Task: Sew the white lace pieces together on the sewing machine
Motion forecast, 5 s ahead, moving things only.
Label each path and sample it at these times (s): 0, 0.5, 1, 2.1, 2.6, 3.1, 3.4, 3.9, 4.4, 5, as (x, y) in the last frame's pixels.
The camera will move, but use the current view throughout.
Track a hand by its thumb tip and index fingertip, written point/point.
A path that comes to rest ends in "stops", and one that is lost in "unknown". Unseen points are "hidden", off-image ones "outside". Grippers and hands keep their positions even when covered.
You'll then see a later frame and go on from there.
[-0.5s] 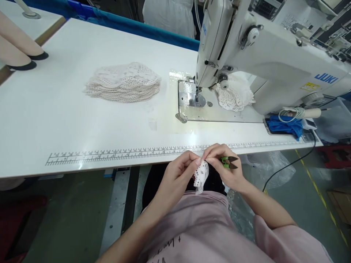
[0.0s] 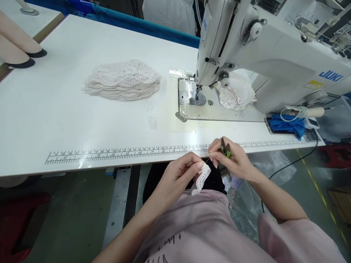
white lace piece: (202, 177) (200, 171) (205, 178) (207, 180) (200, 176) (197, 176) (200, 181) (188, 178) (190, 178) (191, 171)
green thread snips: (225, 150) (223, 154) (221, 155) (221, 155) (261, 136) (291, 133) (256, 141) (215, 164) (216, 164) (223, 155)
left hand: (202, 161)/(200, 172) (200, 158)/(198, 169) (205, 163)/(202, 176) (206, 164)/(203, 175) (205, 161)/(203, 174) (211, 170)/(214, 177) (206, 161)/(207, 170) (186, 159)/(188, 160) (191, 172)/(186, 178) (191, 170)/(185, 169)
right hand: (212, 155)/(212, 158) (208, 166)/(210, 166) (211, 159)/(214, 164) (210, 166)/(211, 167) (245, 134)/(241, 137) (276, 127)/(272, 122) (236, 149)/(228, 137) (196, 176)/(197, 175) (198, 178)/(195, 166) (201, 163)/(204, 161)

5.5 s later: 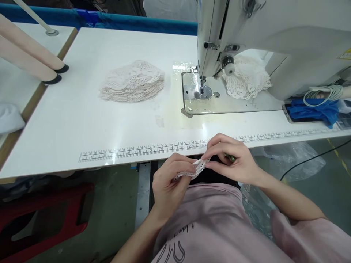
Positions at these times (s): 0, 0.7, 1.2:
white lace piece: (196, 169) (196, 171) (204, 172)
left hand: (192, 166)/(197, 175) (197, 165)/(198, 157) (206, 171)/(204, 181)
right hand: (208, 162)/(204, 159) (204, 159)/(203, 160) (211, 157)/(213, 159)

